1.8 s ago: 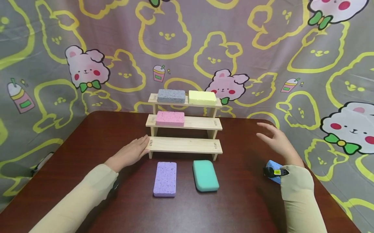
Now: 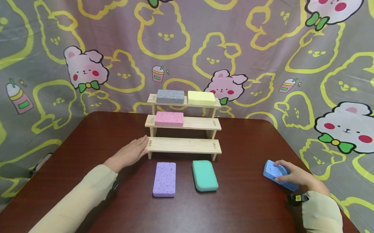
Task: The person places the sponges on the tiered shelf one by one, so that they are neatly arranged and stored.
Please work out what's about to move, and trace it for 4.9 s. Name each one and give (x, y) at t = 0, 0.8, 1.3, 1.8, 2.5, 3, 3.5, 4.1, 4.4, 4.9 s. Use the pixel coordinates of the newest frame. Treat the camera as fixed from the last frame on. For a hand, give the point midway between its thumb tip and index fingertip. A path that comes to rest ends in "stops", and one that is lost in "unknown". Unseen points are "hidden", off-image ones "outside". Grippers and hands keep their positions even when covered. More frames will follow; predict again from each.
blue sponge: (281, 175) (276, 166) (271, 156) (262, 147) (247, 135) (233, 129) (222, 125) (211, 122) (208, 121) (202, 119)
right hand: (275, 173) (271, 164) (267, 156) (259, 148) (243, 136) (230, 130) (219, 126) (208, 123) (204, 123) (197, 122)

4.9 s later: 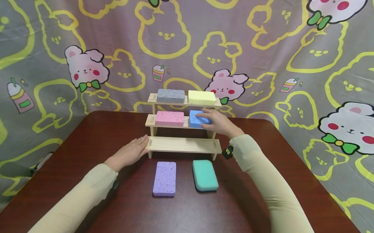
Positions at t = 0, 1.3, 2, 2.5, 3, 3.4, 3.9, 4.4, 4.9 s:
right hand: (198, 121) (195, 121) (196, 120) (199, 120) (202, 127) (202, 142) (201, 163) (201, 176) (203, 179)

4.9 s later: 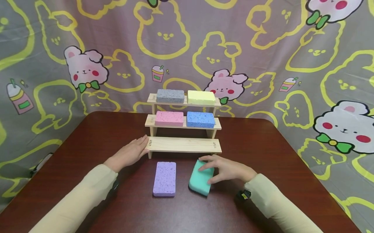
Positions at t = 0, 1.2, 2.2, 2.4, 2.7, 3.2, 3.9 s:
teal green sponge: (202, 177) (199, 178) (196, 168) (194, 165) (189, 160) (179, 152) (169, 143)
right hand: (203, 179) (202, 179) (199, 172) (196, 168) (191, 163) (181, 155) (172, 146)

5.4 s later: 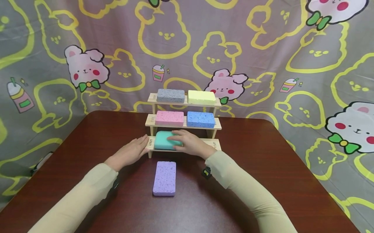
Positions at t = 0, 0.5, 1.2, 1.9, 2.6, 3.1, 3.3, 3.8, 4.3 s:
right hand: (170, 144) (172, 142) (168, 160) (167, 181) (173, 184) stops

